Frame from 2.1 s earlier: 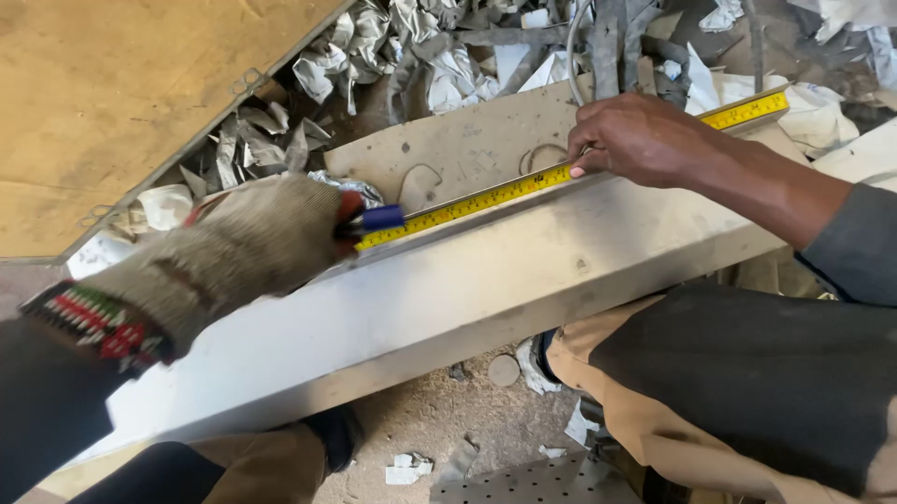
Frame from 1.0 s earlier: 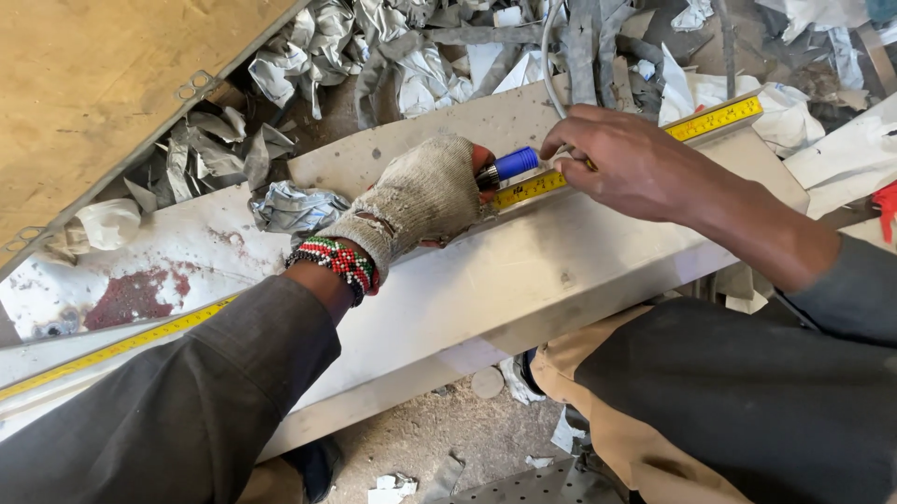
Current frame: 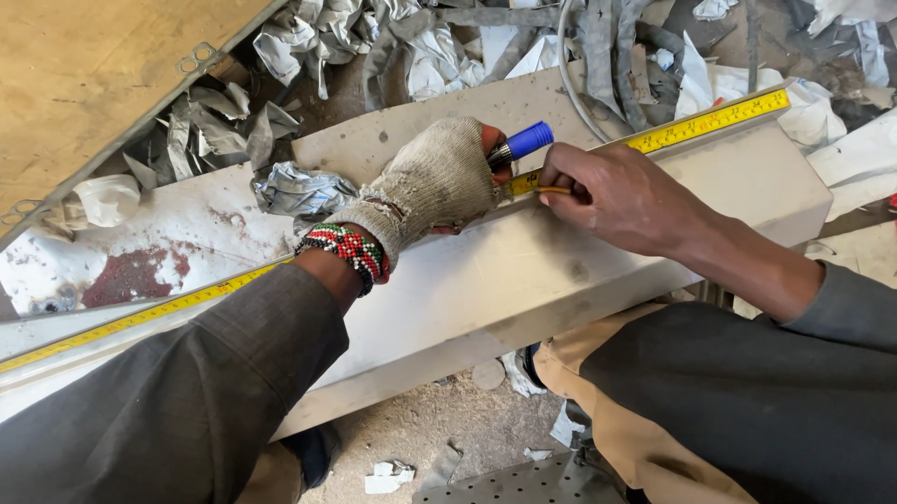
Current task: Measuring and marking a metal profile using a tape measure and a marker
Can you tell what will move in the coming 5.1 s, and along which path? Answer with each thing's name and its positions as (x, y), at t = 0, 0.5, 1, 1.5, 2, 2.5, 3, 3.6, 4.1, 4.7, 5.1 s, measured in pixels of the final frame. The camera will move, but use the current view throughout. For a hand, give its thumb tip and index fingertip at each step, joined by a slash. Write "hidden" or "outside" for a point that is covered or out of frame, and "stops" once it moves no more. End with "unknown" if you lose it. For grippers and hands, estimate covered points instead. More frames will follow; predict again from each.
yellow tape measure: (406, 220) (408, 219) (408, 221) (410, 222) (411, 222) (411, 219) (424, 215) (416, 217) (421, 219) (518, 184) (505, 189)
small yellow scriber: (555, 190) (560, 194) (557, 193) (557, 195) (561, 191) (558, 190) (595, 170) (599, 172) (585, 183) (827, 100) hidden
left hand: (484, 197)/(489, 192) (485, 199)/(490, 192) (490, 201)/(496, 193) (494, 204)/(498, 193) (493, 206)/(498, 195) (496, 208)/(499, 195) (493, 177)/(493, 173) (490, 197)/(501, 185) (499, 200)/(497, 192) (517, 178)/(517, 185) (524, 179)/(516, 185)
right hand: (549, 201)/(553, 191) (542, 199)/(546, 191) (541, 200)/(546, 195) (540, 199)/(549, 195) (542, 197)/(550, 196) (542, 195)/(550, 196) (573, 177)/(576, 180) (595, 181)/(583, 167) (584, 186)/(583, 185) (864, 77)/(854, 83) (821, 109)/(812, 107)

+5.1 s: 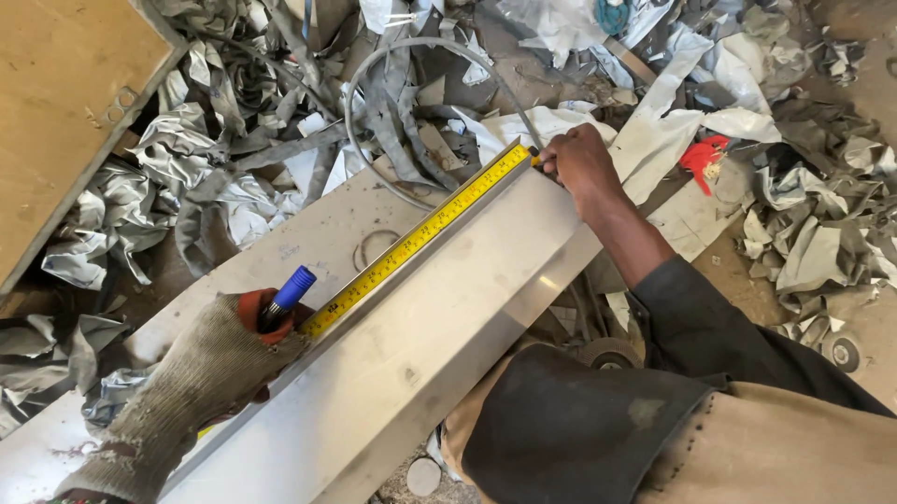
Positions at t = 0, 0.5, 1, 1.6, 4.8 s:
yellow tape measure: (311, 329) (314, 326) (315, 327) (322, 322) outside
marker with blue cap: (283, 301) (284, 300) (285, 301) (289, 300) outside
left hand: (307, 325)/(311, 327) (304, 324)/(313, 327) (305, 327)/(314, 324) (312, 330)/(313, 332) outside/(125, 499)
right hand: (558, 145)/(553, 145) (528, 151)/(570, 143) (530, 151)/(577, 145) (534, 149)/(569, 144) unknown

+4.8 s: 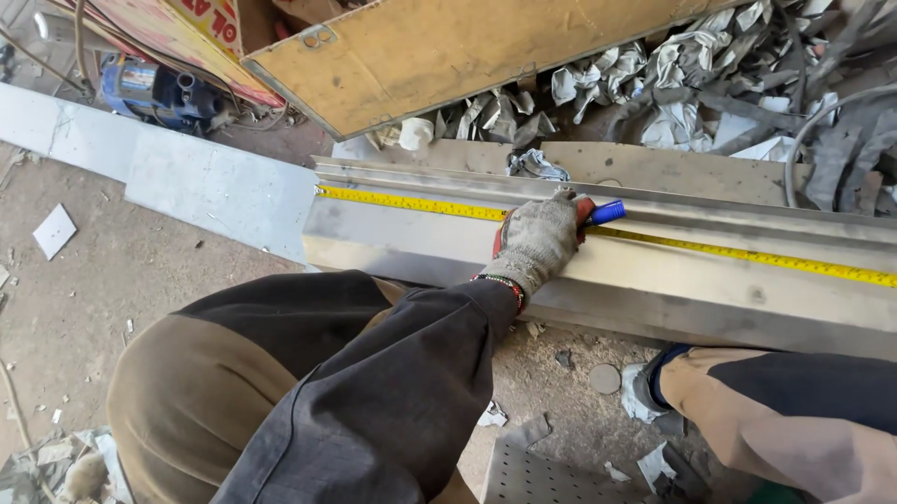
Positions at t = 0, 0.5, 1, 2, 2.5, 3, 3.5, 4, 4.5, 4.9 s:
yellow tape measure: (603, 231) (642, 231) (634, 232) (608, 231) (609, 225) (601, 217) (600, 225) (589, 227) (582, 219) (598, 223)
marker with blue cap: (593, 216) (604, 224) (599, 222) (551, 211) (556, 201) (559, 189) (555, 197) (468, 157) (499, 189) (503, 187)
left hand: (589, 216)/(582, 199) (587, 221)/(588, 210) (585, 225)/(582, 226) (536, 224)/(548, 195) (538, 221)/(545, 191) (551, 180)/(545, 188) (545, 211)/(540, 208) (468, 174)/(461, 163) (494, 187)/(485, 190) (495, 185)/(488, 187)

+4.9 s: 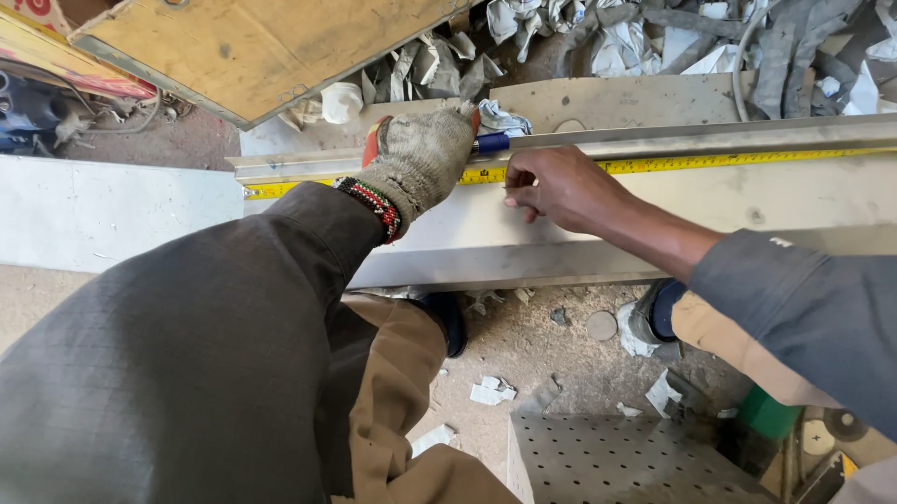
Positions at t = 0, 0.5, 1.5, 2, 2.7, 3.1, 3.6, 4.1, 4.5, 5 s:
yellow tape measure: (603, 167) (584, 166) (586, 170) (589, 167) (668, 163) (610, 168) (597, 168) stops
left hand: (473, 143)/(461, 148) (466, 145)/(457, 148) (466, 146)/(460, 145) (462, 146)/(458, 143) (459, 144)/(459, 138) (464, 149)/(470, 142) (449, 155)/(459, 150) (441, 156)/(454, 149) (449, 154)/(460, 146) (456, 153)/(468, 143)
right hand: (512, 199)/(514, 201) (498, 195)/(498, 185) (496, 204)/(500, 207) (502, 187)/(503, 183) (523, 197)/(528, 199) (755, 121)/(763, 133) (745, 166)/(749, 177) (735, 168)/(738, 173) (730, 170)/(736, 174) (727, 172)/(738, 179)

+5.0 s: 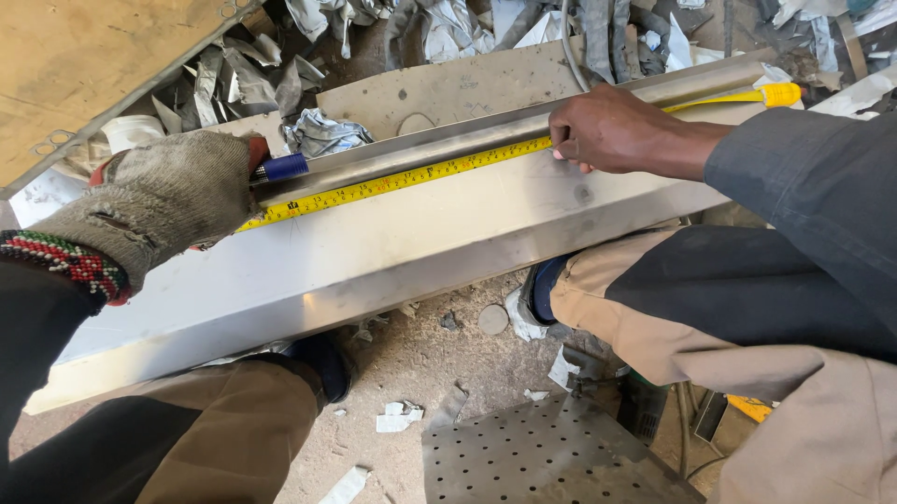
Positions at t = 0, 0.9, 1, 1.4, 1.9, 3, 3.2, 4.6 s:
yellow tape measure: (413, 176) (416, 176) (416, 176) (414, 176) (405, 176) (374, 180) (368, 237) (436, 219)
marker with blue cap: (269, 169) (270, 169) (270, 169) (266, 168) (268, 167) (225, 171) (224, 166) (71, 170)
long folded metal profile: (423, 220) (423, 220) (423, 220) (423, 220) (423, 220) (405, 222) (400, 230) (418, 218)
left hand: (241, 194)/(260, 176) (262, 187)/(277, 166) (262, 187)/(277, 166) (269, 181)/(283, 159) (276, 171)/(287, 148) (241, 173)/(243, 144) (204, 204)/(199, 171) (71, 209)/(74, 195)
right hand: (552, 155)/(565, 160) (560, 146)/(565, 160) (559, 147)/(565, 160) (579, 153)/(588, 163) outside/(775, 6) unknown

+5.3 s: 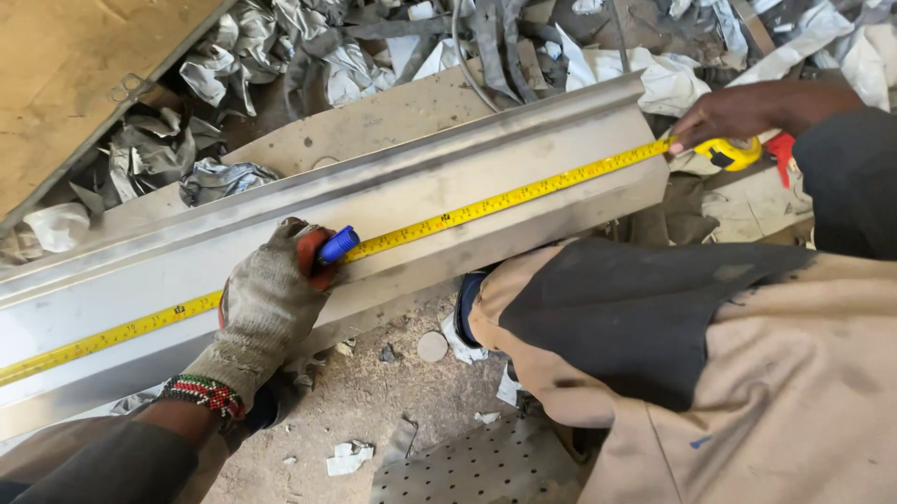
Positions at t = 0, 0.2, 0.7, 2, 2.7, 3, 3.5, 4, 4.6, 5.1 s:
yellow tape measure: (364, 249) (362, 245) (358, 253) (235, 299) (238, 301) (240, 299) (243, 298) (240, 298) (245, 298) (275, 302)
marker with blue cap: (332, 249) (331, 245) (341, 240) (381, 227) (385, 230) (387, 228) (391, 227) (389, 227) (385, 231) (178, 283)
long folded metal profile: (350, 245) (345, 242) (335, 252) (290, 280) stops
small yellow scriber: hidden hidden hidden (454, 217) (444, 235) hidden hidden hidden hidden hidden
left hand: (341, 265)/(339, 247) (341, 264)/(339, 245) (341, 259)/(341, 252) (368, 250)/(376, 244) (378, 252)/(368, 246) (380, 253)/(373, 246) (380, 252)/(377, 244) (377, 252)/(376, 243) (357, 258)/(373, 245) (175, 314)/(187, 292)
right hand: (672, 152)/(671, 151) (670, 151)/(664, 145) (717, 120)/(693, 87) (451, 232)/(449, 230) (454, 240)/(450, 241) (450, 240)/(450, 245) (457, 236)/(453, 235) (457, 236)/(457, 242) (413, 241)/(431, 240) (420, 252)/(442, 256)

